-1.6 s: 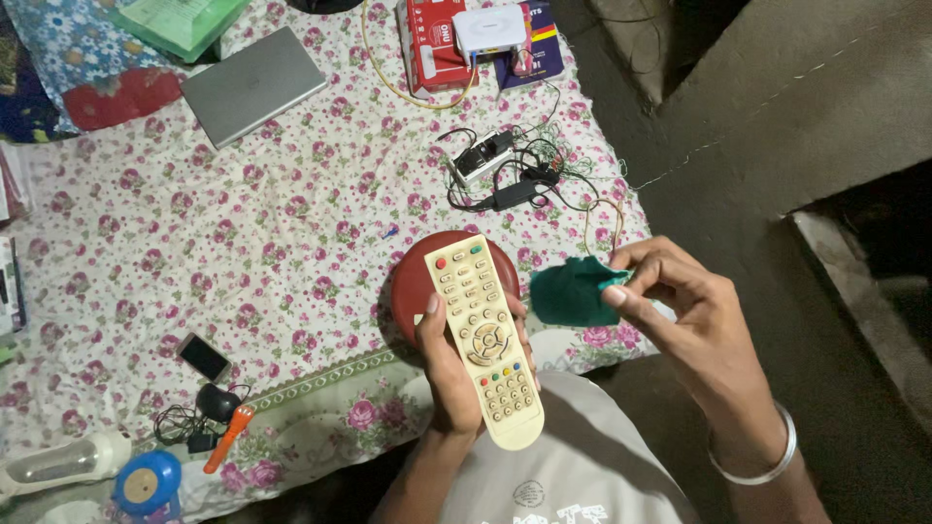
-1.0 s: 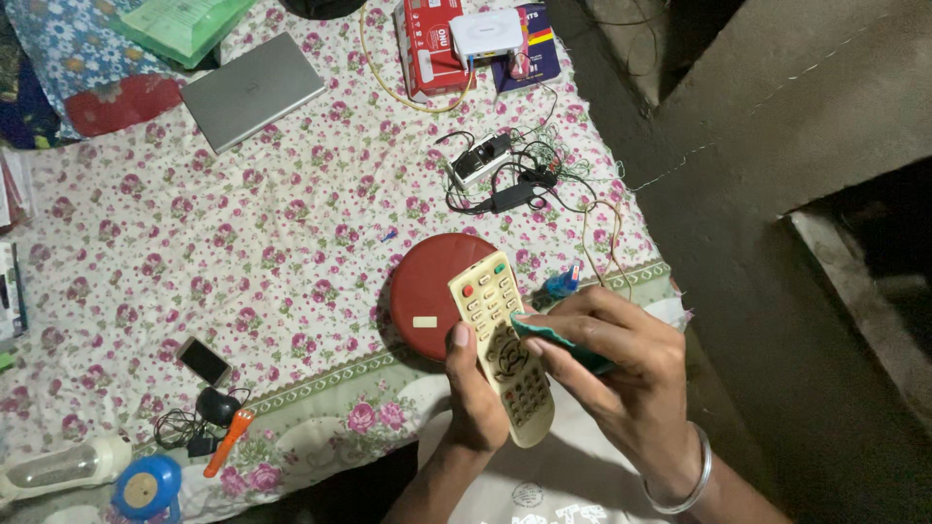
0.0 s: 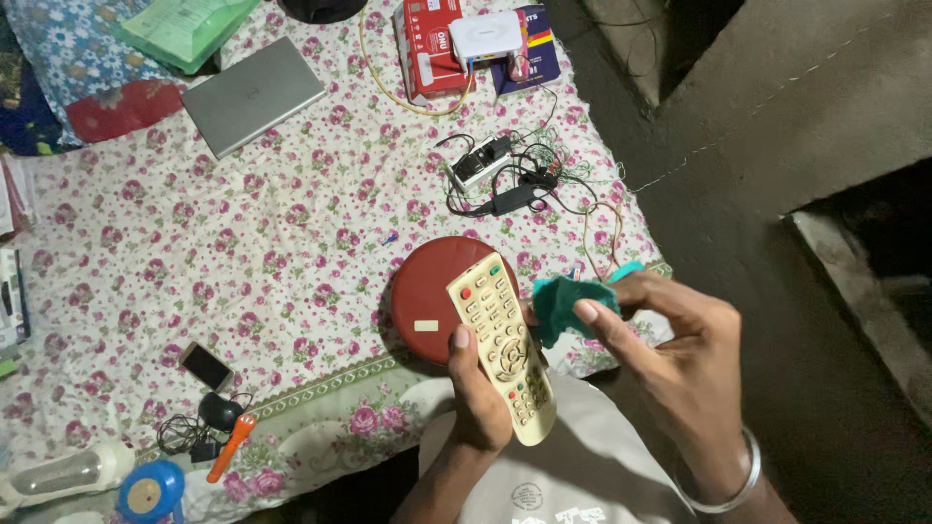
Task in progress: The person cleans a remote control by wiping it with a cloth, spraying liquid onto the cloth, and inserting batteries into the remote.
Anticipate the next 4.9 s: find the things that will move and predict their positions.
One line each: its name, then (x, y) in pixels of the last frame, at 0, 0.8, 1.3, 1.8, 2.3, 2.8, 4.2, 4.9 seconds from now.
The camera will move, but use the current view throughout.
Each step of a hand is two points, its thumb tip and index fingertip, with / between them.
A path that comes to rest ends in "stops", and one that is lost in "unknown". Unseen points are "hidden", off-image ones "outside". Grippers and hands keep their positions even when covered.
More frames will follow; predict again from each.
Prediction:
cream remote control: (504, 349) (492, 340) (491, 339) (491, 339) (500, 343) (504, 343) (509, 359) (526, 362)
teal cleaning cloth: (574, 306) (511, 294) (507, 303) (507, 302) (511, 292) (515, 294) (533, 328) (522, 304)
left hand: (456, 328)/(523, 307) (459, 332)/(520, 301) (468, 335)/(514, 314) (460, 332)/(518, 312) (470, 327)/(515, 305) (479, 332)/(523, 316) (463, 322)/(527, 319) (492, 339)/(543, 337)
right hand: (583, 313)/(589, 308) (526, 353)/(502, 301) (521, 353)/(504, 303) (518, 349)/(501, 292) (521, 339)/(505, 275) (532, 341)/(513, 281) (544, 355)/(549, 327) (536, 331)/(531, 293)

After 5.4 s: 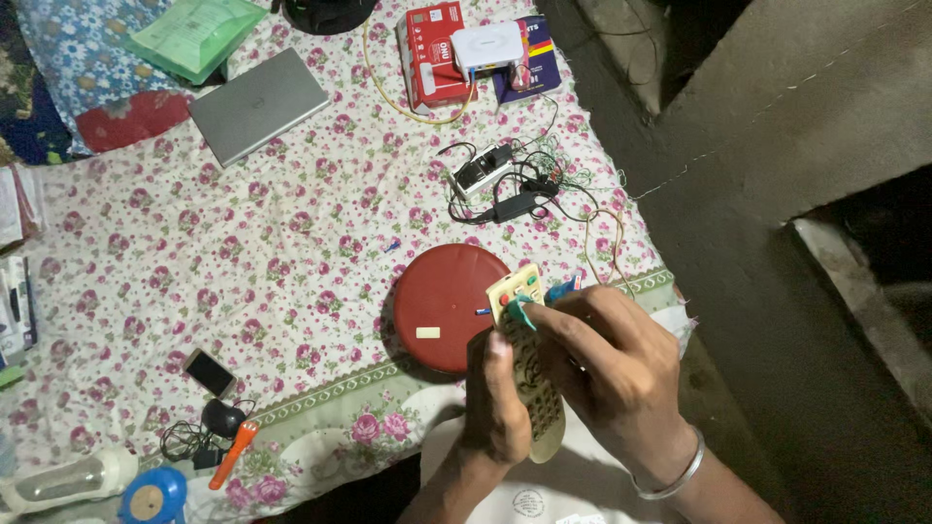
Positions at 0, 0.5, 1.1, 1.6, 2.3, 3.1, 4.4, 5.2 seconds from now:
cream remote control: (530, 364) (533, 367) (520, 367) (521, 369) (531, 364) (527, 360) (519, 352) (501, 364)
teal cleaning cloth: (521, 310) (515, 317) (645, 296) (552, 287) (511, 303) (495, 307) (501, 291) (581, 291)
left hand: (496, 339)/(554, 332) (500, 344)/(551, 340) (471, 322)/(550, 337) (468, 325)/(546, 335) (489, 328)/(545, 324) (487, 324)/(548, 323) (476, 311)/(535, 312) (449, 311)/(535, 337)
right hand: (541, 332)/(533, 300) (534, 349)/(525, 306) (611, 302)/(620, 289) (567, 316)/(557, 278) (539, 320)/(522, 290) (524, 340)/(508, 297) (528, 323)/(510, 286) (582, 302)/(573, 275)

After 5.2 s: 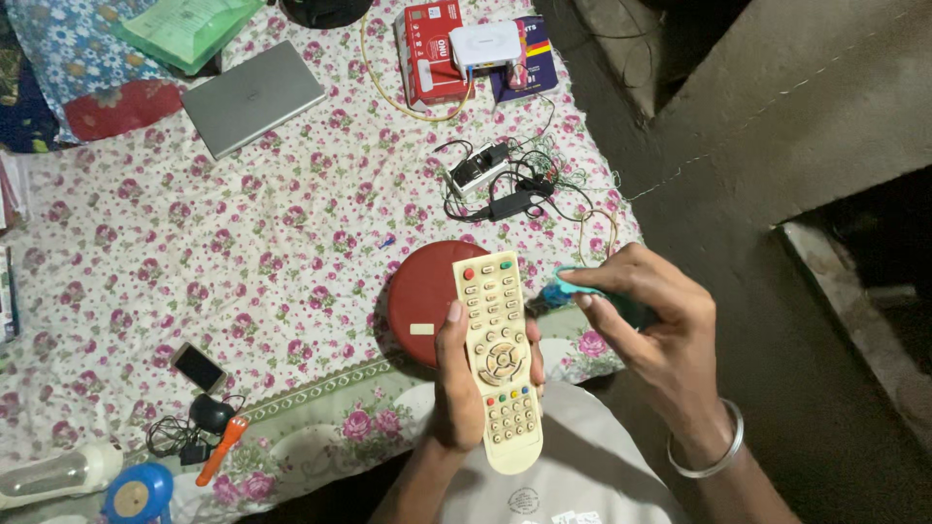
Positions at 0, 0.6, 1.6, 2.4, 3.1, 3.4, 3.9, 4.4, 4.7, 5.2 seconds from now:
cream remote control: (498, 361) (491, 358) (470, 380) (478, 404) (470, 410) (431, 378) (430, 334) (447, 312) (450, 315) (438, 313)
teal cleaning cloth: (580, 288) (519, 263) (570, 276) (547, 334) (540, 339) (550, 330) (560, 317) (575, 358) (576, 368) (545, 351)
left hand: (446, 307)/(532, 334) (447, 292)/(524, 329) (453, 297)/(515, 367) (477, 321)/(518, 397) (475, 325)/(513, 402) (407, 304)/(469, 356) (406, 304)/(417, 300) (430, 279)/(435, 286) (435, 282)/(436, 291) (425, 299)/(420, 296)
right hand: (581, 300)/(572, 273) (553, 293)/(530, 257) (584, 231)/(576, 235) (544, 316)/(530, 312) (528, 318)/(524, 324) (574, 286)/(564, 295) (551, 288)/(552, 288) (564, 326)/(564, 329) (565, 337)/(565, 338) (546, 334)/(550, 335)

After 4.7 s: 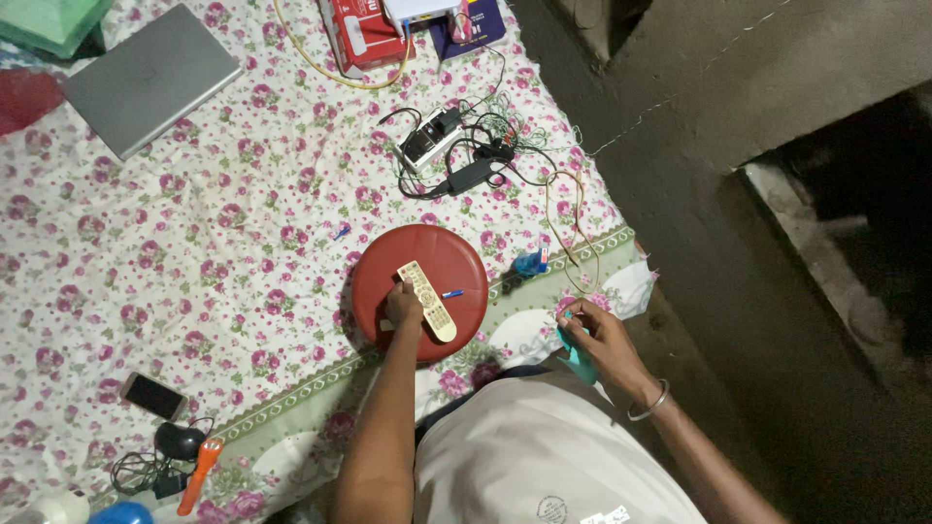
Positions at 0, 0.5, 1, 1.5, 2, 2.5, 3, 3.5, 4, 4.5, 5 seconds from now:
teal cleaning cloth: (577, 352) (543, 338) (487, 326) (489, 331) (482, 323) (534, 300) (539, 302) (545, 305) (543, 305) (542, 306) (529, 300)
blue spray bottle: (529, 266) (529, 266) (529, 266) (529, 266) (554, 267) (617, 334) (623, 335) (621, 334) (620, 335) (618, 333) (602, 309)
left hand: (409, 270)/(411, 278) (399, 287)/(393, 284) (484, 322)/(487, 303) (481, 315)/(492, 310) (477, 309)/(484, 308) (537, 295)/(535, 284) (540, 300)/(541, 297) (548, 303)/(548, 295) (546, 302)/(545, 293) (543, 302)/(542, 301) (528, 298)/(530, 294)
right hand: (562, 322)/(561, 322) (542, 320)/(545, 320) (498, 303)/(499, 304) (529, 286)/(563, 239) (557, 262)/(560, 244) (599, 318)/(593, 322) (595, 328)/(582, 308) (592, 326)/(588, 308) (589, 332)/(583, 315) (590, 329)/(587, 308) (582, 319)/(579, 281)

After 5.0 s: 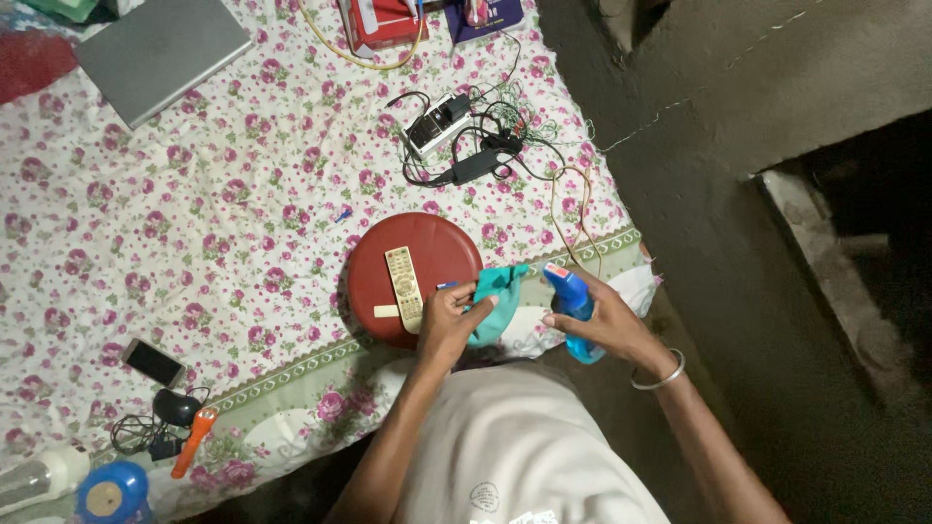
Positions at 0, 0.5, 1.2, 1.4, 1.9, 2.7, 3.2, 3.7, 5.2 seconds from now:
teal cleaning cloth: (497, 301) (451, 300) (417, 295) (402, 294) (399, 295) (401, 295) (401, 296) (403, 296) (423, 314)
blue spray bottle: (577, 314) (537, 244) (531, 246) (530, 245) (539, 248) (536, 252) (542, 257) (537, 256) (526, 264)
left hand: (495, 299)/(498, 295) (449, 296)/(451, 292) (415, 292)/(418, 280) (400, 291)/(403, 278) (397, 290)/(401, 280) (399, 290)/(402, 279) (399, 293)/(402, 284) (401, 291)/(403, 279) (422, 314)/(425, 300)
right hand: (549, 324)/(552, 284) (536, 255)/(540, 229) (533, 259)/(536, 229) (534, 261)/(536, 230) (534, 257)/(548, 235) (529, 264)/(551, 236) (527, 258)/(554, 247) (537, 266)/(545, 244) (497, 321)/(498, 329)

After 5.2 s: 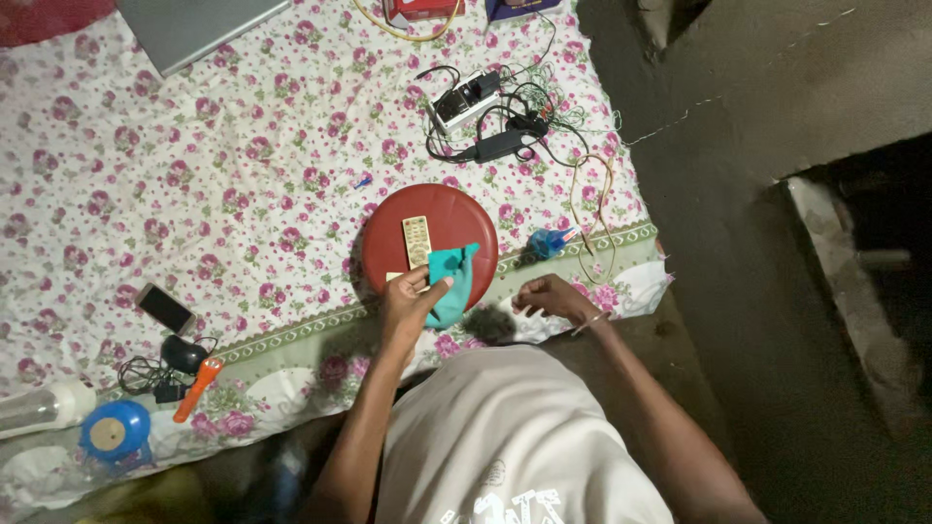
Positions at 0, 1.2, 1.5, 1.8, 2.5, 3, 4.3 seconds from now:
cream remote control: (418, 250) (428, 248) (435, 237) (454, 266) (465, 304) (460, 306) (482, 337)
teal cleaning cloth: (450, 282) (540, 297) (533, 303) (552, 290) (519, 302) (522, 295) (587, 316)
left hand: (449, 283)/(452, 270) (445, 260)/(407, 243) (452, 249)/(420, 231) (475, 268)/(451, 243) (510, 306)/(488, 274) (506, 304)/(484, 275) (451, 289)/(523, 294)
right hand: (517, 299)/(517, 308) (560, 286)/(561, 302) (555, 290)/(555, 307) (563, 286)/(563, 289) (542, 270)/(516, 283) (540, 288)/(536, 290) (588, 279)/(578, 287)

